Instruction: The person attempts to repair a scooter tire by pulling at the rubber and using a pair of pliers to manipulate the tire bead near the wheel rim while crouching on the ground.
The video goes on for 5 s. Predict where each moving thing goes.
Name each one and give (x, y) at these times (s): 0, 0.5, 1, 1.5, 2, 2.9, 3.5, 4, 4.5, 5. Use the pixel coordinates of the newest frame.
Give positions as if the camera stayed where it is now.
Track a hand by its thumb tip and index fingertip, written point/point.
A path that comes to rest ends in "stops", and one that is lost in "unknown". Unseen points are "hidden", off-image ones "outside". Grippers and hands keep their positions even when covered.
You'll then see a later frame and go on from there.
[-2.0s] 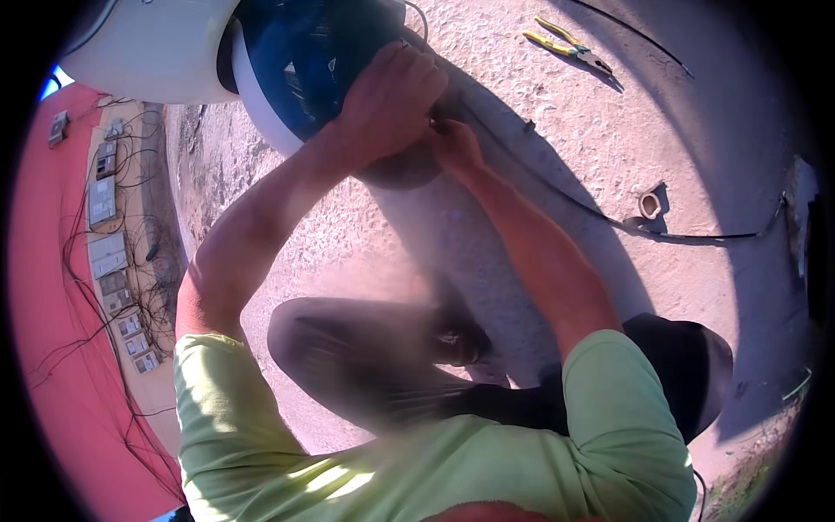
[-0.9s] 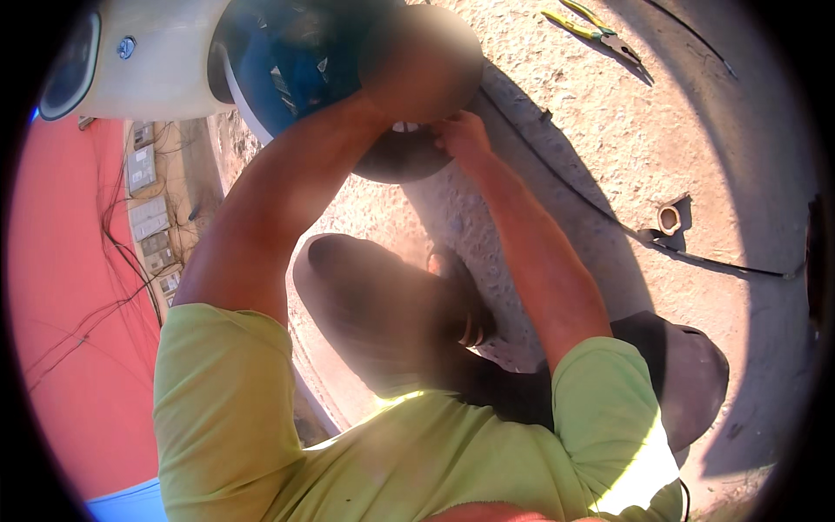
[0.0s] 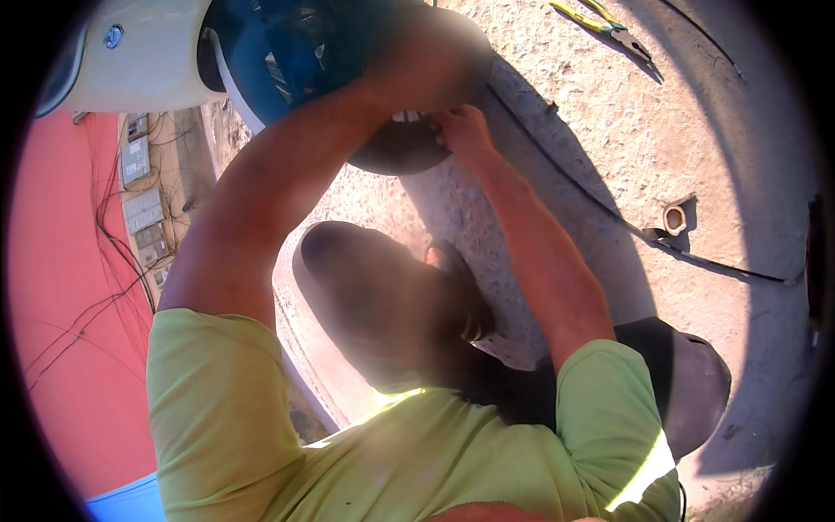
yellow-handled pliers: (611, 29) (611, 29) (611, 29) (611, 29) (611, 29) (617, 32) (621, 35) (606, 41) (590, 49) (584, 32)
left hand: (453, 68)/(452, 58) (448, 59)/(451, 51) (439, 75)/(442, 47) (438, 77)/(443, 47) (443, 72)/(444, 48) (448, 80)/(453, 53) (435, 85)/(443, 52) stops
right hand: (429, 102)/(430, 114) (440, 102)/(430, 112) (437, 95)/(429, 98) (430, 100)/(422, 110) (451, 92)/(440, 104) (584, 16)/(562, 25) (584, 4)/(582, 18) (568, 15)/(586, 25) (560, 25)/(584, 31) (559, 28)/(584, 32)

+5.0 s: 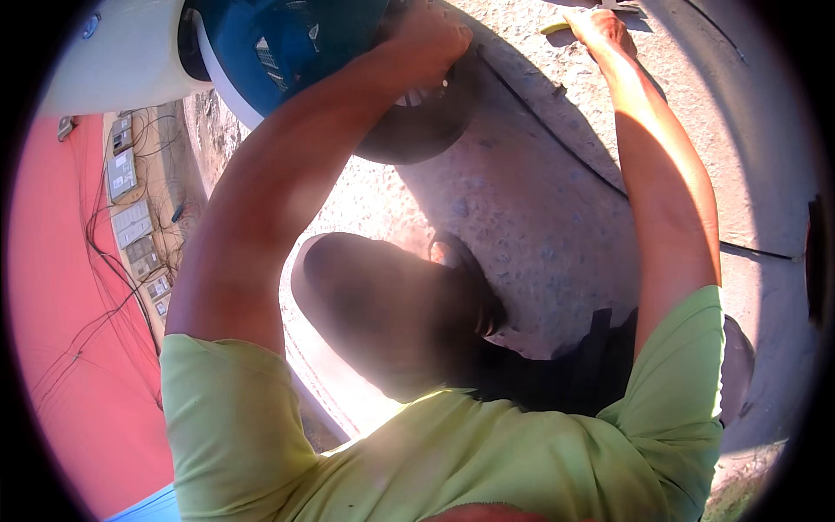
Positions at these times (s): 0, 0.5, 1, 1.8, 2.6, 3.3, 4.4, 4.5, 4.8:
yellow-handled pliers: (594, 14) (594, 6) (562, 82) (468, 149) (463, 147) (463, 135) (460, 139) stops
left hand: (437, 73)/(447, 34) (442, 62)/(449, 37) (452, 48)/(451, 35) (443, 55)/(447, 39) (437, 63)/(447, 40) (438, 61)/(441, 40) (461, 52)/(464, 37) (461, 52)/(463, 37) (453, 57)/(458, 44)
right hand: (563, 12)/(587, 17) (600, 33)/(621, 39) (557, 86)/(563, 101) (472, 174)/(477, 169) (458, 163)/(460, 163) (461, 176)/(488, 144) (454, 174)/(481, 140) (453, 175)/(480, 141) (451, 176)/(472, 147)

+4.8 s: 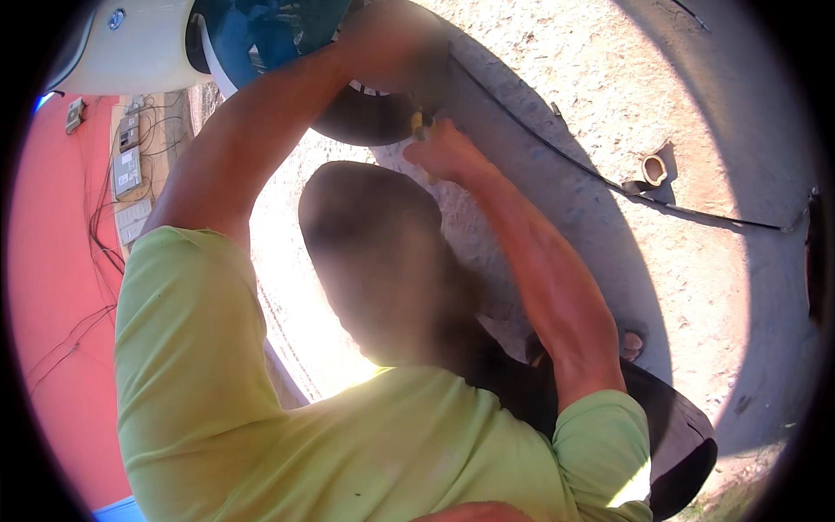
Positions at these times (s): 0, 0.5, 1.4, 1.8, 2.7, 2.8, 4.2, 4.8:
yellow-handled pliers: (419, 123) (428, 125) (449, 114) (488, 95) (513, 119) stops
left hand: (419, 50)/(424, 39) (430, 69)/(433, 57) (419, 57)/(420, 41) (406, 53)/(406, 34) (426, 44)/(423, 35) (422, 42)/(417, 31) (401, 51)/(399, 40) (399, 50)/(396, 39)
right hand: (413, 153)/(438, 131) (420, 157)/(444, 134) (455, 136)/(466, 112) (470, 109)/(485, 95) (397, 80)/(417, 72) (398, 79)/(417, 72) (408, 80)/(417, 86) (405, 80)/(422, 86)

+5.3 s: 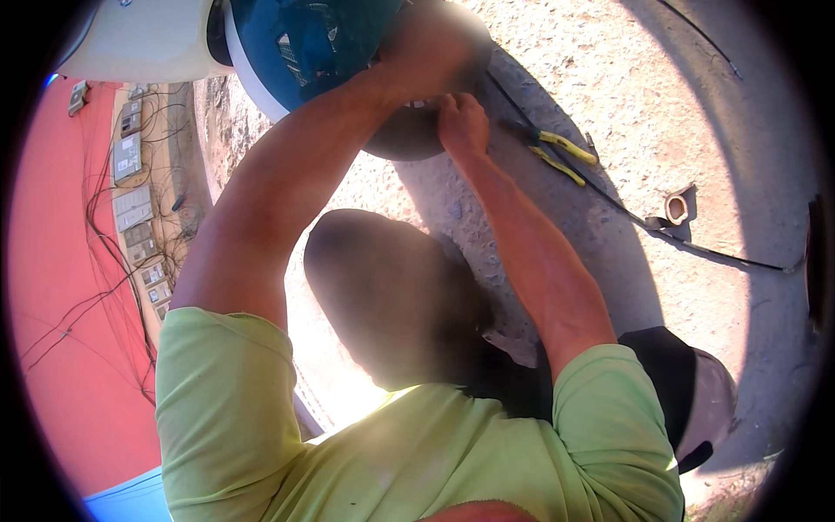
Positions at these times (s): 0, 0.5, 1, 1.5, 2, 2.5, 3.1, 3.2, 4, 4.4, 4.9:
left hand: (435, 63)/(434, 49) (435, 62)/(432, 49) (439, 59)/(436, 46) (444, 55)/(439, 42) (445, 51)/(440, 39) (458, 52)/(453, 40) (465, 62)/(463, 52) (466, 63)/(465, 54) (405, 205)/(403, 177) (380, 195)/(382, 168) (236, 284)/(245, 247)
right hand: (441, 94)/(448, 100) (435, 95)/(451, 97) (437, 93)/(446, 99) (438, 88)/(447, 98) (433, 89)/(431, 100) (434, 91)/(440, 96) (438, 87)/(438, 91) (441, 95)/(441, 103) (463, 91)/(461, 100) (509, 125)/(507, 116) (680, 382)/(675, 391)

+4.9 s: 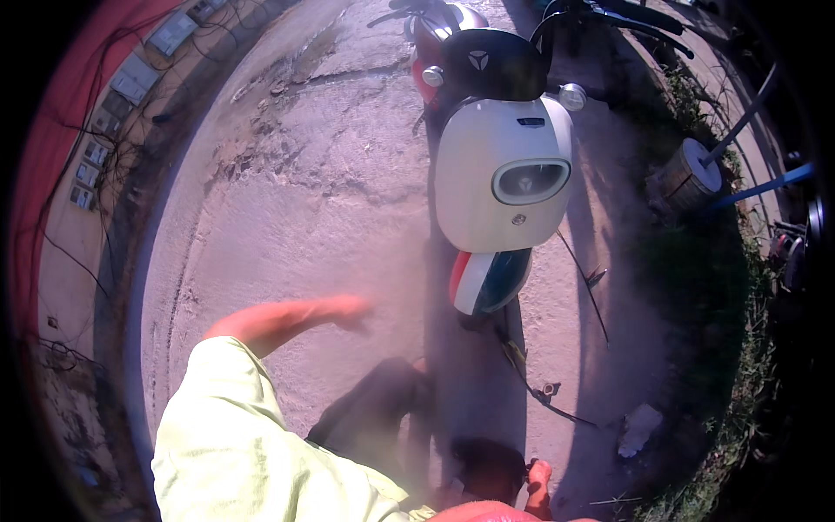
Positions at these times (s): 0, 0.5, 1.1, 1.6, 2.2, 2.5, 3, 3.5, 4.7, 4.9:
left hand: (353, 338)/(356, 317) (368, 61)/(378, 17) (392, 33)/(413, 7) (386, 31)/(406, 5) (382, 29)/(397, 7) (349, 39)/(354, 12) (410, 349)/(418, 333) (468, 339)/(482, 333) (466, 333)/(474, 329) (467, 332)/(472, 328)
right hand: (523, 455)/(520, 459) (490, 422)/(485, 427) (440, 382)/(437, 388) (386, 427)/(382, 430) (308, 454)/(305, 455) (396, 491)/(394, 492) (495, 406)/(493, 406) (483, 313)/(479, 308) (494, 283)/(488, 276) (498, 275)/(490, 270)

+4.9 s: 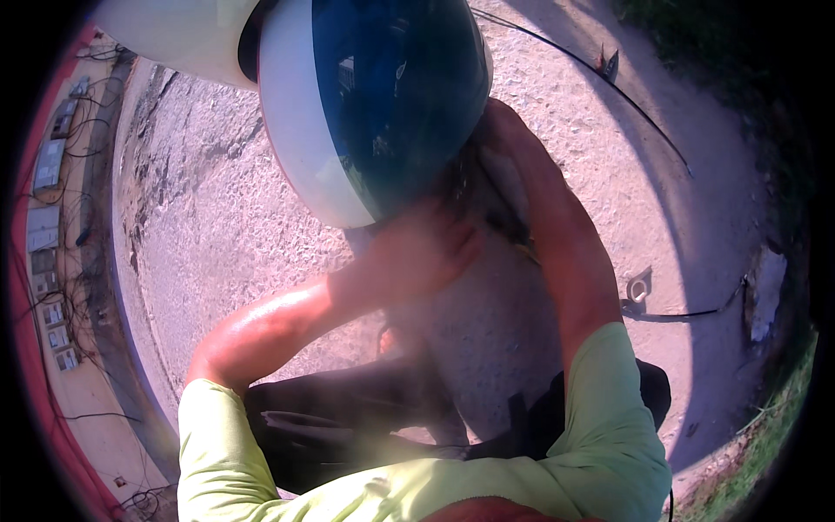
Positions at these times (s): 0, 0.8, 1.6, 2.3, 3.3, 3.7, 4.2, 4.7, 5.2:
left hand: (455, 248)/(463, 232) (451, 241)/(463, 219) (422, 165)/(453, 126) (435, 155)/(468, 128) (444, 164)/(472, 130) (446, 161)/(473, 130) (438, 159)/(469, 130) stops
right hand: (460, 92)/(438, 93) (460, 177)/(444, 179) (421, 180)/(414, 182) (427, 184)/(419, 186) (422, 188)/(430, 179) (430, 187)/(437, 189) (427, 195)/(438, 187) (429, 188)/(439, 186) (428, 179)/(420, 186)

